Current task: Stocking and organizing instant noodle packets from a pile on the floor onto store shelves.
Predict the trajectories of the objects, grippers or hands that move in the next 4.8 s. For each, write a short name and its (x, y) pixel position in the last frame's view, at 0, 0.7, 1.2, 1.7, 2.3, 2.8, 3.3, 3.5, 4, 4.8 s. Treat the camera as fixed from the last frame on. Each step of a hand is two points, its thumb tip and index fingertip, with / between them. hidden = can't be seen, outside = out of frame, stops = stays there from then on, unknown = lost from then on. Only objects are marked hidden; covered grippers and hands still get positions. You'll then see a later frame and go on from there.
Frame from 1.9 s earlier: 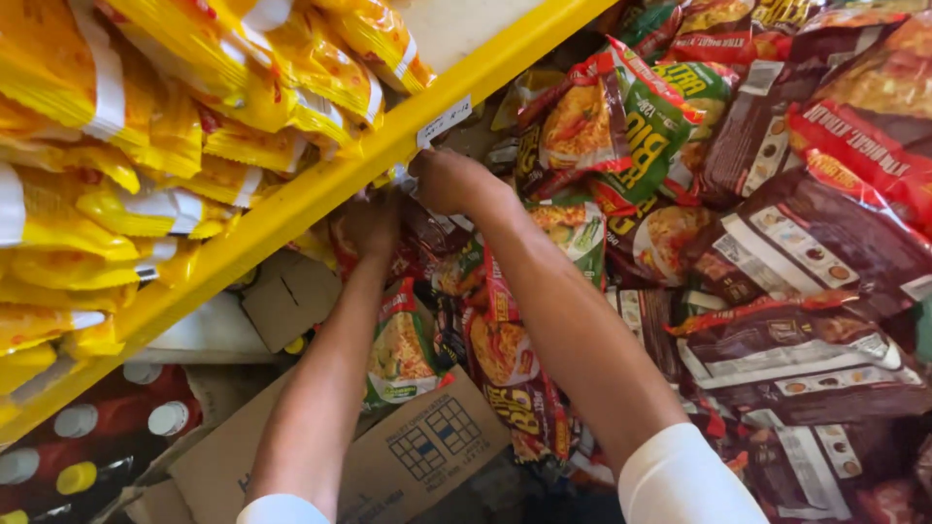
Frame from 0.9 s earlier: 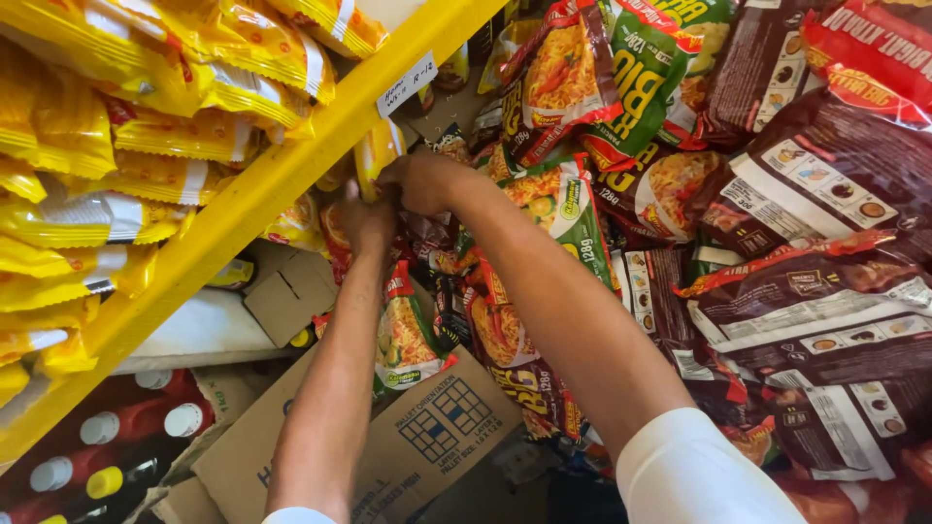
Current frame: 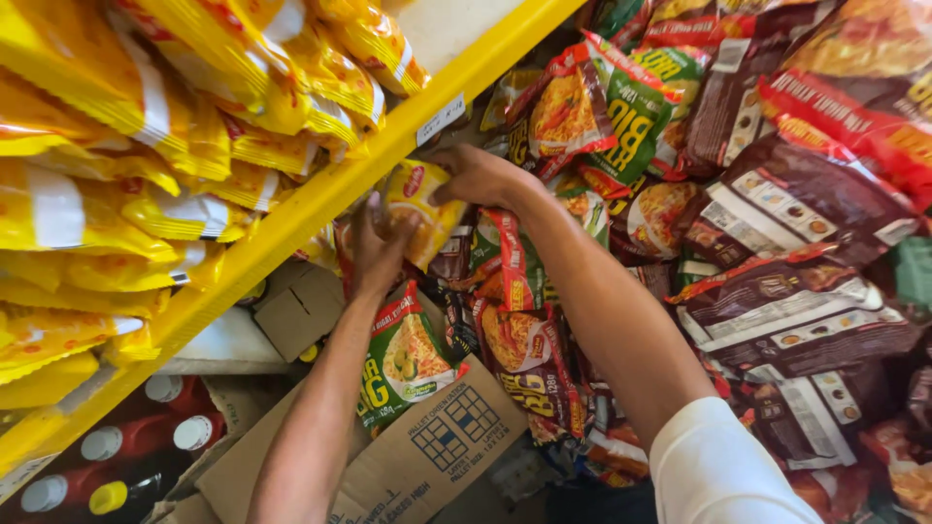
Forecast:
yellow Lucky Me noodle packet: (422, 208) (458, 225) (473, 197) (497, 180) (514, 170) (535, 150) (541, 87) (547, 34) outside outside
left hand: (410, 216)/(376, 192) (421, 220)/(436, 209) (465, 215)/(453, 189) (474, 208)/(476, 177) (460, 192)/(478, 173) (468, 164)/(505, 152) (491, 122)/(487, 84) (489, 72)/(493, 50) outside (424, 75)/(439, 50)
right hand: (436, 205)/(423, 167) (476, 206)/(462, 190) (512, 173)/(497, 166) (542, 153)/(531, 150) (554, 139)/(539, 124) (579, 123)/(568, 105) (597, 70)/(586, 24) (609, 0)/outside outside (439, 31)/outside

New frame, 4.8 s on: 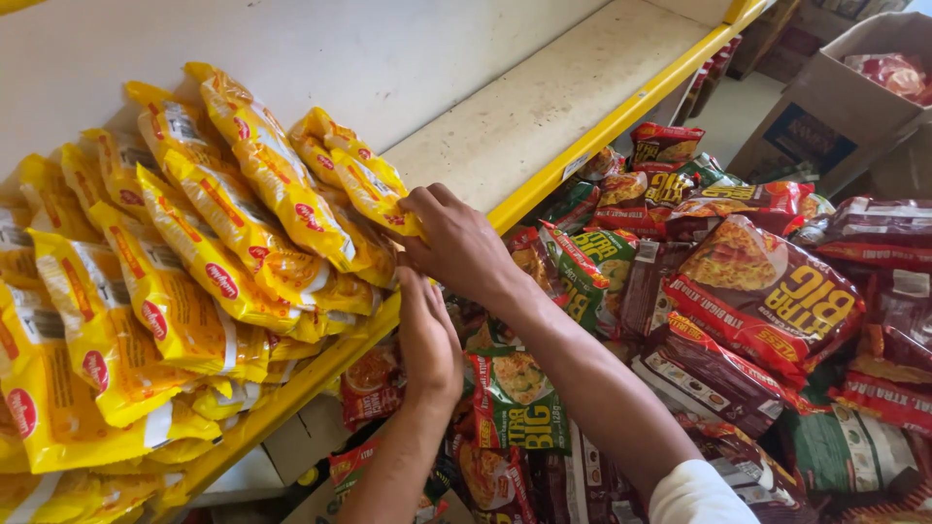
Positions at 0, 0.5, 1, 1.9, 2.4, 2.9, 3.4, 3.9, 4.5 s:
yellow Lucky Me noodle packet: (376, 192) (368, 208) (387, 216) (407, 226) (391, 217) (383, 213) (377, 215) (375, 217) (372, 220)
left hand: (395, 274)/(412, 240) (406, 279)/(411, 251) (419, 284)/(409, 255) (427, 259)/(378, 179) (366, 259)/(321, 191) (368, 252)/(312, 197) (377, 243)/(316, 186) (375, 250)/(314, 199) (370, 254)/(318, 190)

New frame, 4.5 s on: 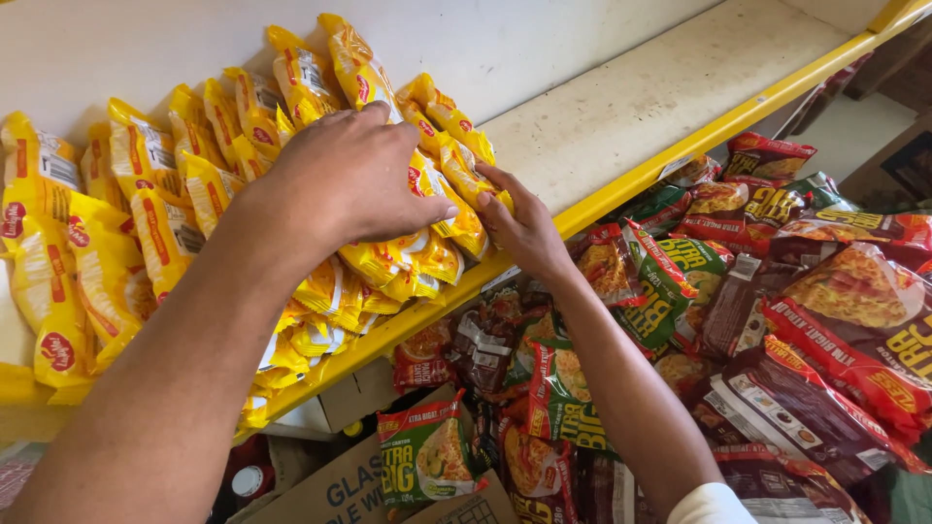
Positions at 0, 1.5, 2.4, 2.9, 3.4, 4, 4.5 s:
yellow Lucky Me noodle packet: hidden hidden (357, 340) (360, 322) (370, 315) (411, 315) (426, 323)
left hand: (449, 214)/(406, 141) (514, 316)/(460, 241) (399, 371)/(395, 367) (359, 302)/(334, 303) (380, 325)/(365, 314) (404, 326)/(384, 314) (394, 308)/(402, 303)
right hand: (482, 196)/(476, 168) (511, 224)/(518, 188) (419, 346)/(416, 337) (402, 368)/(399, 367) (404, 344)/(402, 330) (424, 315)/(432, 301) (439, 313)/(445, 310)

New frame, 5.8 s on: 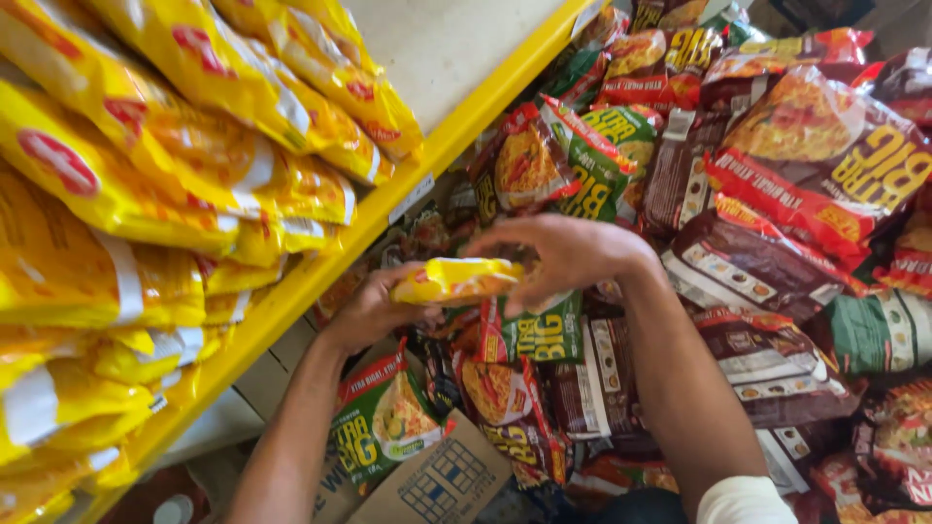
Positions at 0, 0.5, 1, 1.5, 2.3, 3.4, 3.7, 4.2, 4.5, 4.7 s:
yellow Lucky Me noodle packet: (456, 281) (508, 244) (525, 63) outside outside outside outside outside outside outside
left hand: (433, 310)/(443, 280) (481, 287)/(485, 244) (491, 146)/(509, 144) (453, 107)/(445, 93) outside outside outside outside outside outside
right hand: (511, 319)/(469, 255) (545, 284)/(519, 228) (559, 162)/(551, 108) outside outside outside outside outside outside outside

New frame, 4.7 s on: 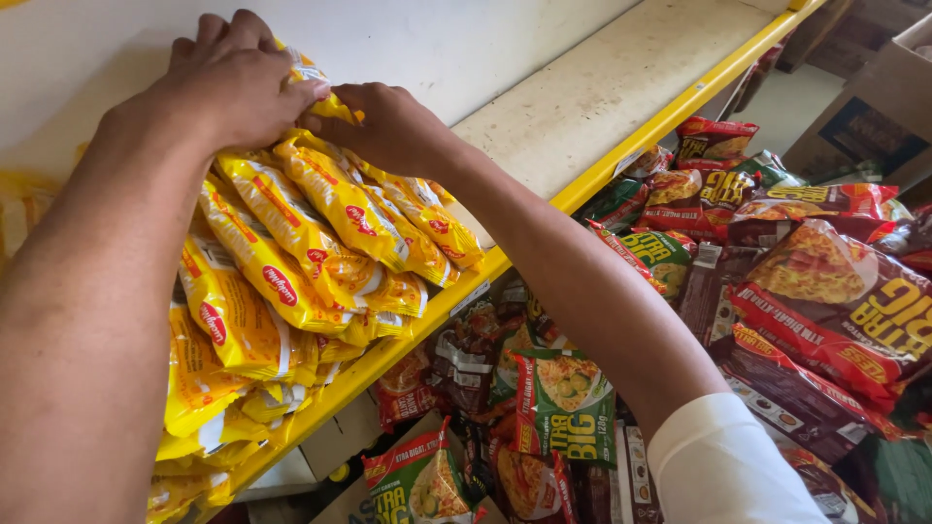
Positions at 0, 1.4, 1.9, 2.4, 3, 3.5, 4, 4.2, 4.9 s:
yellow Lucky Me noodle packet: (313, 84) (332, 112) hidden hidden hidden hidden hidden hidden hidden
right hand: (309, 127)/(329, 115) (328, 137)/(331, 82) unknown

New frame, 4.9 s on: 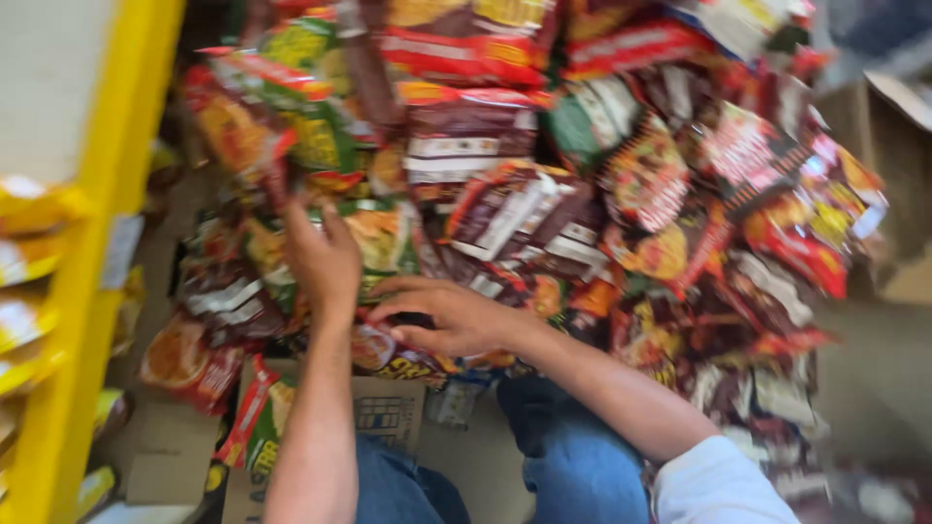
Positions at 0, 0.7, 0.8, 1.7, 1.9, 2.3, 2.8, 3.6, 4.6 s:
maroon and red Xtra Big noodle packet: hidden hidden hidden hidden hidden hidden (679, 289) (655, 313) (629, 327)
left hand: (328, 203)/(306, 191) (543, 259)/(544, 260) (551, 263)/(550, 265) (637, 290)/(636, 276) (641, 296)/(642, 281) (664, 312)/(666, 296) (698, 353)/(710, 326) (671, 359)/(673, 328) (708, 347)/(692, 308)
right hand: (399, 330)/(374, 315) (593, 265)/(577, 243) (606, 265)/(591, 247) (617, 303)/(609, 290) (621, 294)/(612, 281) (652, 299)/(643, 293) (697, 327)/(702, 306) (700, 306)/(699, 306) (697, 335)/(703, 331)

